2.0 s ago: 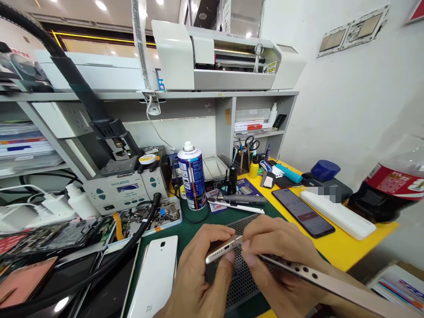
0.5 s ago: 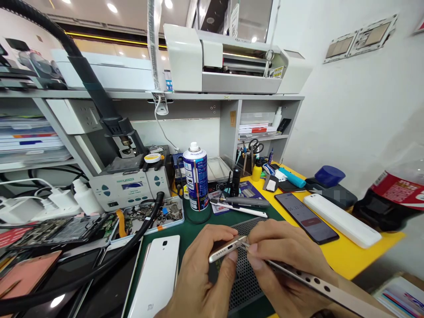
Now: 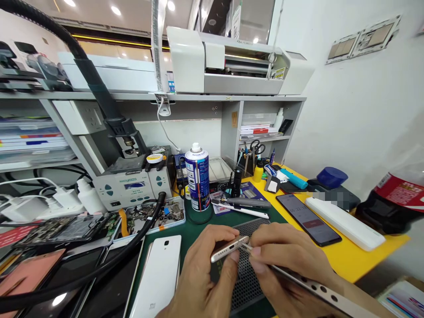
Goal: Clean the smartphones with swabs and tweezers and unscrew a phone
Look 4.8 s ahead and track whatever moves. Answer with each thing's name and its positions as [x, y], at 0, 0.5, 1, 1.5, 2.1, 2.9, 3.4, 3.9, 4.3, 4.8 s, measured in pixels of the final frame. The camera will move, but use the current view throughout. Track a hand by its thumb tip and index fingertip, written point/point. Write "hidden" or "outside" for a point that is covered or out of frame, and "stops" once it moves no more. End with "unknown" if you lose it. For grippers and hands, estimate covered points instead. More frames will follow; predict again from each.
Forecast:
gold smartphone: [229, 249] [227, 250] [227, 251] [227, 252] [225, 237] [208, 244] [197, 252] [201, 254] stops
metal tweezers with holes: [314, 286] [303, 284] [303, 285] [303, 285] [304, 283] [294, 269] outside [243, 317] [230, 317] outside
left hand: [231, 251]/[237, 240] [231, 253]/[238, 243] [232, 251]/[238, 242] [233, 252]/[239, 241] [226, 243]/[232, 218] [220, 239]/[216, 211] [215, 258]/[204, 229] stops
right hand: [260, 254]/[254, 259] [250, 261]/[247, 266] [250, 261]/[248, 268] [249, 259]/[248, 268] [253, 257]/[248, 255] [241, 247]/[235, 241] [213, 290]/[200, 293] [215, 290]/[206, 292] [215, 293]/[195, 300] [219, 293]/[204, 295]

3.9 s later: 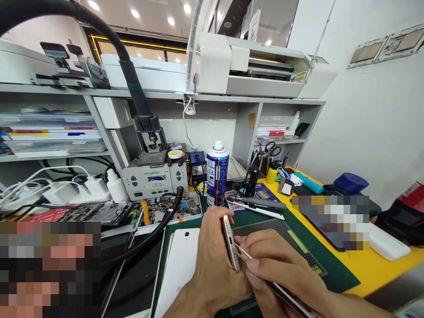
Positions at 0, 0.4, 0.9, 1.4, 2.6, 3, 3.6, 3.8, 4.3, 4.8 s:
gold smartphone: [230, 243] [231, 242] [230, 241] [231, 242] [233, 240] [239, 238] [239, 238] [239, 237] [244, 245] [246, 247]
metal tweezers with holes: [286, 296] [275, 295] [278, 297] [279, 297] [286, 297] [303, 290] [327, 280] [327, 286] [334, 259] [340, 264]
left hand: [242, 250]/[235, 220] [242, 251]/[234, 220] [243, 250]/[233, 219] [243, 249]/[234, 221] [241, 243]/[233, 217] [250, 251]/[237, 215] [245, 233]/[234, 225] [245, 232]/[233, 224] [252, 241]/[242, 233] [251, 241]/[245, 234]
right hand: [251, 274]/[250, 271] [253, 276]/[243, 276] [258, 276]/[249, 273] [255, 276]/[247, 273] [263, 274]/[252, 273] unknown

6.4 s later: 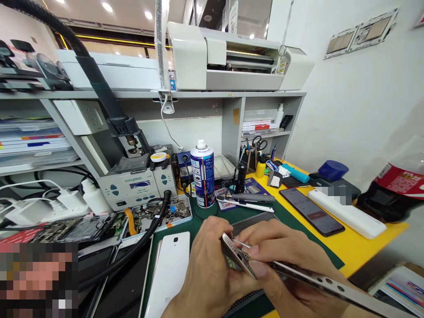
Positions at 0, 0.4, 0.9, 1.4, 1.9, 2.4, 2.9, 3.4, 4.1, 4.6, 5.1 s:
gold smartphone: [237, 255] [239, 256] [239, 256] [239, 255] [240, 255] [239, 255] [238, 256] [230, 248] [229, 255] stops
metal tweezers with holes: [318, 280] [318, 280] [319, 280] [318, 281] [318, 284] [318, 286] [315, 287] [322, 280] [327, 278] [328, 276] [329, 273]
left hand: [254, 256]/[236, 237] [251, 253]/[238, 238] [255, 254]/[237, 240] [253, 254]/[238, 240] [251, 253]/[238, 238] [250, 253]/[238, 239] [250, 253]/[239, 239] [236, 249]/[233, 207] [237, 245]/[251, 226] [237, 244]/[252, 228] [234, 245]/[252, 230]
right hand: [257, 256]/[249, 254] [257, 258]/[251, 259] [257, 262]/[250, 260] [257, 261]/[249, 257] [261, 261]/[249, 258] [259, 262]/[250, 261] [260, 261]/[252, 259] [261, 255]/[254, 248] [262, 252]/[258, 248] [264, 250]/[257, 251] [270, 247]/[259, 251]

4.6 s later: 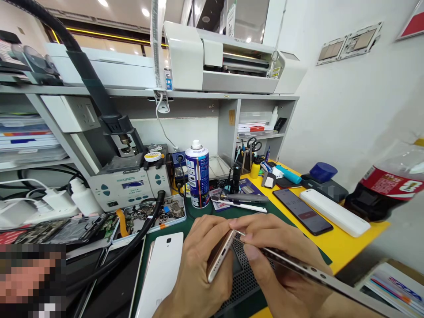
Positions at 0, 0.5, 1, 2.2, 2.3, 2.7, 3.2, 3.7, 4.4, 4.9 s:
metal tweezers with holes: [313, 273] [314, 269] [315, 268] [317, 256] [317, 256] [315, 254] [311, 243] [307, 249] stops
left hand: [229, 244]/[244, 228] [227, 245]/[245, 230] [225, 245]/[246, 228] [227, 245]/[247, 234] [227, 245]/[248, 235] [228, 245]/[248, 237] [227, 245]/[247, 233] [227, 244]/[248, 237] stops
right hand: [255, 249]/[247, 249] [260, 246]/[249, 250] [259, 246]/[249, 252] [253, 251]/[246, 245] [252, 251]/[245, 244] [252, 250]/[245, 244] [251, 247]/[247, 239] [247, 248]/[244, 246] [248, 250]/[243, 247] [248, 252]/[243, 249]

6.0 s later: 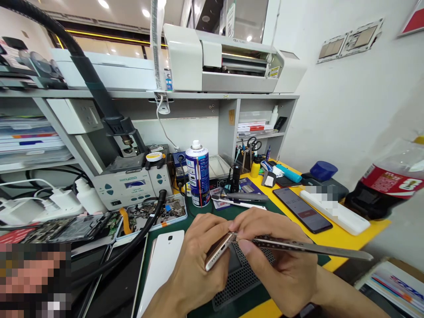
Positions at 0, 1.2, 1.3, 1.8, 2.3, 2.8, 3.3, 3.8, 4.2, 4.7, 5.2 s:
metal tweezers with holes: [301, 246] [302, 266] [300, 268] [299, 271] [298, 273] [298, 273] [298, 275] stops
left hand: [228, 242]/[245, 237] [224, 247]/[241, 243] [224, 248]/[241, 245] [225, 248]/[241, 245] [224, 251]/[240, 247] [224, 249]/[240, 246] [225, 251]/[239, 247] [225, 251]/[239, 248] [226, 251]/[240, 248] [226, 252]/[239, 248] [229, 253]/[237, 251]
right hand: [245, 251]/[240, 246] [243, 251]/[236, 260] [241, 256]/[234, 263] [241, 257]/[231, 265] [238, 257]/[229, 265] [241, 258]/[230, 267] [240, 260]/[230, 268] [240, 262]/[230, 269] [240, 264]/[228, 272] stops

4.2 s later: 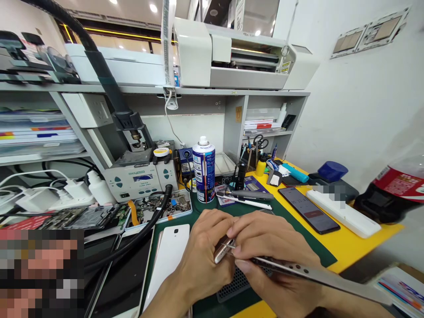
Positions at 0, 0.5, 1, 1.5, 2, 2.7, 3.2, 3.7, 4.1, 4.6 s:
gold smartphone: [224, 249] [224, 250] [224, 251] [225, 251] [224, 250] [223, 246] [227, 238] [229, 243] stops
metal tweezers with holes: [309, 271] [308, 272] [307, 273] [306, 274] [306, 271] [285, 223] [300, 197] [324, 240] [311, 231] [309, 230]
left hand: [231, 245]/[246, 243] [232, 246]/[245, 243] [235, 248]/[243, 246] [234, 248]/[242, 246] [235, 248]/[244, 245] [231, 238]/[244, 242] [227, 246]/[254, 232] [228, 249]/[254, 240] [226, 251]/[255, 245] [227, 251]/[255, 244]
right hand: [248, 258]/[237, 264] [248, 257]/[236, 265] [247, 259]/[238, 267] [245, 261]/[235, 268] [247, 260]/[239, 269] [249, 236]/[245, 235] [270, 204]/[264, 213] [288, 238]/[277, 242] [277, 234]/[267, 239] [271, 232]/[265, 240]

